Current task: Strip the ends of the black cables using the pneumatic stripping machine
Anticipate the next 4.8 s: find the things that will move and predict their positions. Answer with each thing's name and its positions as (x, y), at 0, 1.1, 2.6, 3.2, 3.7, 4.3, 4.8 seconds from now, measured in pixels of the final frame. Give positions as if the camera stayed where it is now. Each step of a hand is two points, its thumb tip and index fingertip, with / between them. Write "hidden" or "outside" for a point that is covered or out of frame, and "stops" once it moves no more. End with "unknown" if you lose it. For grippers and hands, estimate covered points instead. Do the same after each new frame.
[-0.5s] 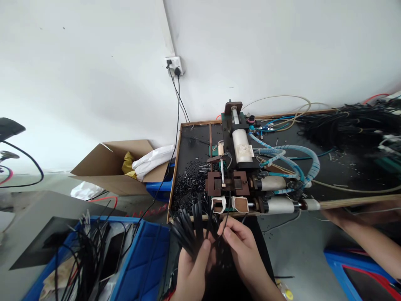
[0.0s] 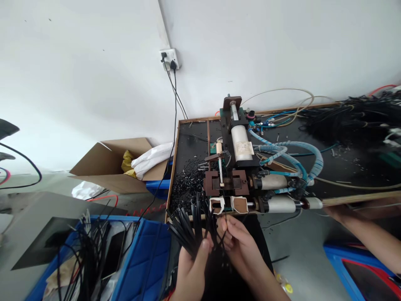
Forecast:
bundle of black cables: (191, 232) (195, 234) (192, 237) (193, 233) (196, 232) (192, 235) (196, 242)
black cable: hidden hidden hidden (227, 221) (226, 220) (224, 222) (229, 230)
left hand: (209, 238)/(211, 247) (215, 242)/(212, 239) (212, 243)/(210, 259) (205, 238)/(212, 235) (208, 238)/(216, 243) (206, 237)/(214, 256) (212, 250)/(212, 253)
right hand: (226, 221)/(224, 231) (215, 235)/(209, 246) (216, 236)/(215, 232) (226, 217)/(225, 229) (225, 216)/(227, 230) (224, 216)/(223, 229) (217, 242)/(217, 241)

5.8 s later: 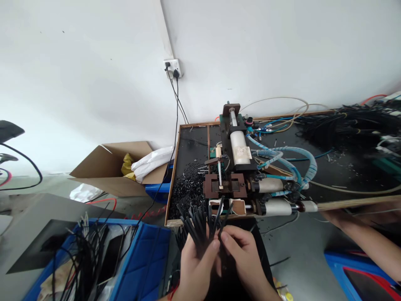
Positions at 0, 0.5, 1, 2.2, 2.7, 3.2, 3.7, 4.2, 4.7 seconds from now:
bundle of black cables: (199, 232) (197, 230) (195, 232) (201, 238) (198, 247) (196, 238) (196, 231) (201, 230) (199, 229)
left hand: (216, 236)/(214, 233) (212, 235)/(214, 232) (207, 233)/(213, 238) (215, 250)/(216, 251) (213, 259)/(220, 263) (213, 247)/(210, 260) (210, 241)/(213, 240) (215, 239)/(216, 238) unknown
right hand: (219, 232)/(213, 240) (225, 214)/(220, 230) (223, 213)/(219, 228) unknown

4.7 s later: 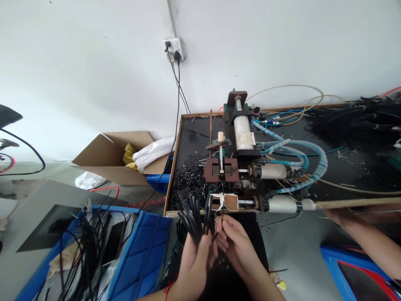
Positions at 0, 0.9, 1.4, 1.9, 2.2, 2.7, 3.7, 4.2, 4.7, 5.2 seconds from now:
bundle of black cables: (197, 223) (194, 221) (191, 221) (191, 219) (191, 219) (195, 222) (186, 239) (196, 228) (187, 219) (190, 218)
black cable: hidden (221, 220) (230, 217) (226, 217) (224, 217) (221, 218) hidden hidden hidden hidden
black cable: hidden hidden hidden hidden hidden hidden hidden (215, 224) (223, 219) (222, 216)
right hand: (222, 218)/(219, 232) (219, 223)/(217, 232) (229, 219)/(227, 227) (226, 216)/(223, 221) (225, 215)/(222, 220) (218, 219)/(220, 230) (215, 274)/(221, 281) (214, 244)/(207, 237) (222, 220)/(217, 231) (222, 218)/(221, 227)

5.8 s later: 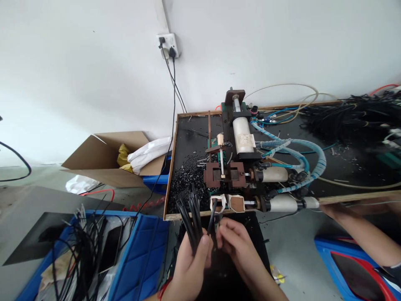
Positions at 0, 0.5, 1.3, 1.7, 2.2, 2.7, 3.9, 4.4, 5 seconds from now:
black cable: hidden (218, 222) (226, 215) (225, 218) (221, 224) hidden hidden hidden hidden
left hand: (206, 233)/(206, 246) (211, 238)/(211, 239) (207, 234)/(213, 251) (205, 233)/(213, 243) (210, 241)/(204, 242) unknown
right hand: (215, 226)/(220, 242) (214, 234)/(208, 237) (227, 213)/(226, 227) (225, 213)/(221, 225) (213, 237)/(223, 245) (217, 237)/(211, 245) (225, 220)/(224, 228) (215, 227)/(222, 240) (213, 233)/(215, 247)

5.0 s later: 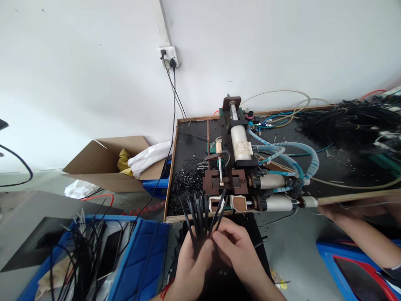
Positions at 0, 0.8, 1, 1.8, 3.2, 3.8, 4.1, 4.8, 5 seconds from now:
bundle of black cables: (200, 224) (193, 218) (193, 216) (193, 229) (191, 218) (195, 221) (194, 227) (202, 222) (201, 220)
black cable: hidden hidden hidden hidden (227, 216) (225, 217) (221, 227) hidden hidden
left hand: (211, 237)/(211, 233) (205, 229)/(206, 244) (205, 227)/(205, 240) (208, 238)/(204, 246) (204, 226)/(208, 233) (205, 231)/(208, 238) (208, 236)/(205, 235) (210, 230)/(216, 229) (212, 230)/(216, 229)
right hand: (212, 231)/(214, 245) (226, 220)/(226, 231) (224, 218)/(223, 228) (214, 234)/(225, 248) (229, 213)/(230, 233) (224, 214)/(227, 235) (221, 237)/(234, 247) (224, 216)/(220, 230) (224, 215)/(223, 231)

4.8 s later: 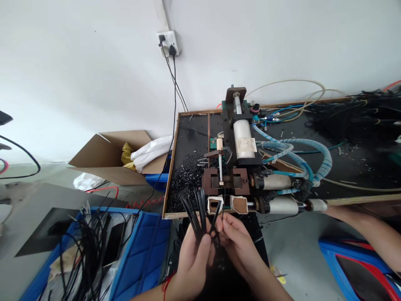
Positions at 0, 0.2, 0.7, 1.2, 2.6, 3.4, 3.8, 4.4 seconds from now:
bundle of black cables: (199, 222) (199, 221) (203, 221) (193, 224) (192, 227) (194, 225) (203, 228) (196, 223)
left hand: (208, 232)/(214, 230) (209, 232)/(215, 231) (212, 232)/(219, 233) (201, 235)/(207, 240) (203, 239)/(204, 240) (200, 232)/(210, 243) (207, 235)/(215, 251) (205, 235)/(206, 242)
right hand: (222, 218)/(218, 232) (222, 218)/(221, 233) (224, 216)/(224, 231) (216, 221)/(216, 237) (242, 234)/(231, 231) (224, 218)/(217, 232) (223, 210)/(221, 225) (221, 213)/(220, 230)

